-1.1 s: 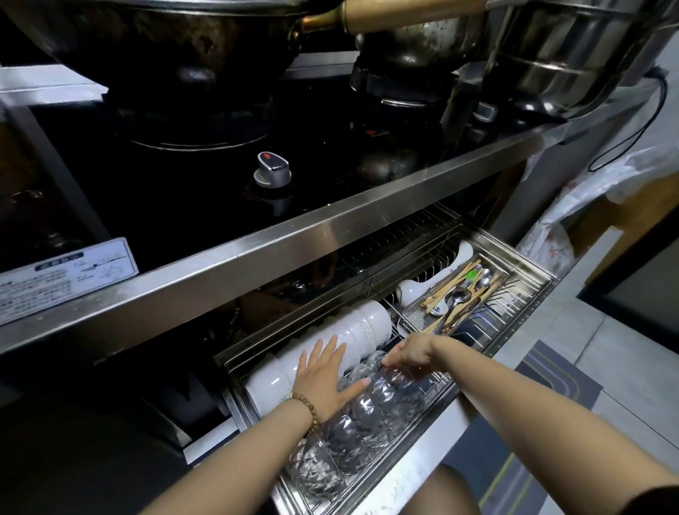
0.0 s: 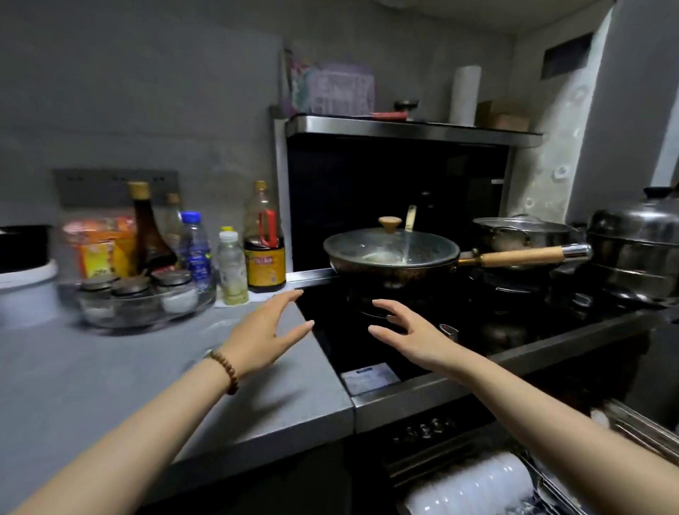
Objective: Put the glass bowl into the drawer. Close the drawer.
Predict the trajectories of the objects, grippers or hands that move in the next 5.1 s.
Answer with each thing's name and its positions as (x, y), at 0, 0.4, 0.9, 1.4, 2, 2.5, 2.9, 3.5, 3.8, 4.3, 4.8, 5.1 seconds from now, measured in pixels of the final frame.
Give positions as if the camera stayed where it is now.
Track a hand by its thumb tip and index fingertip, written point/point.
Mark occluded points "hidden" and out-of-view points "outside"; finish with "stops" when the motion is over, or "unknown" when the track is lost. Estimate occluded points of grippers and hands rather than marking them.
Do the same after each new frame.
clear glass bowl: (240, 340) (240, 340) (237, 346) (351, 331) (570, 417) (572, 461) (577, 495) (570, 505) (567, 509) (563, 502) stops
steel dish rack drawer: (541, 473) (541, 473) (541, 473) (541, 473) (541, 473) (541, 473) (541, 473) (541, 473) (541, 473) (541, 473) (561, 500) (545, 493)
left hand: (312, 322)/(304, 288) (231, 362)/(228, 329) (236, 360)/(244, 357) (347, 318)/(351, 327) (558, 396)/(554, 407) (549, 480)/(518, 440) outside/(517, 472) outside/(518, 474) outside/(518, 474) (544, 501)/(515, 455) (526, 426)/(529, 384) (488, 404)/(486, 356)
right hand: (369, 326)/(370, 299) (268, 347)/(272, 319) (250, 357)/(253, 347) (357, 327)/(366, 331) (574, 410)/(565, 411) (568, 452)/(568, 454) (565, 477)/(569, 490) (554, 494)/(559, 503) (552, 503)/(553, 504) (546, 446)/(548, 438) (579, 494)/(624, 473) (563, 474)/(604, 456)

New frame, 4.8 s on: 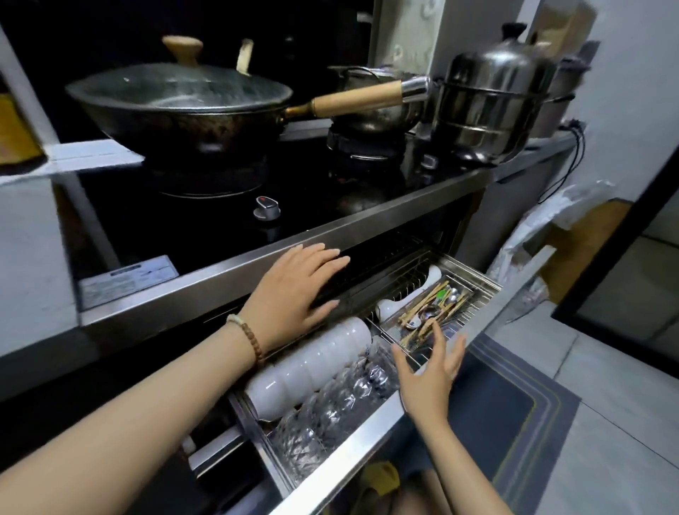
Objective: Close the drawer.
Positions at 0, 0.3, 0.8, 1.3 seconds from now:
steel dish rack drawer: (377, 356) (365, 353) (342, 320) (334, 299)
left hand: (340, 299)/(347, 254) (303, 284)/(303, 229) (307, 284)/(301, 228) (310, 283)/(302, 228)
right hand: (391, 347)/(431, 319) (381, 333)/(419, 308) (337, 310)/(356, 283) (318, 300)/(352, 262)

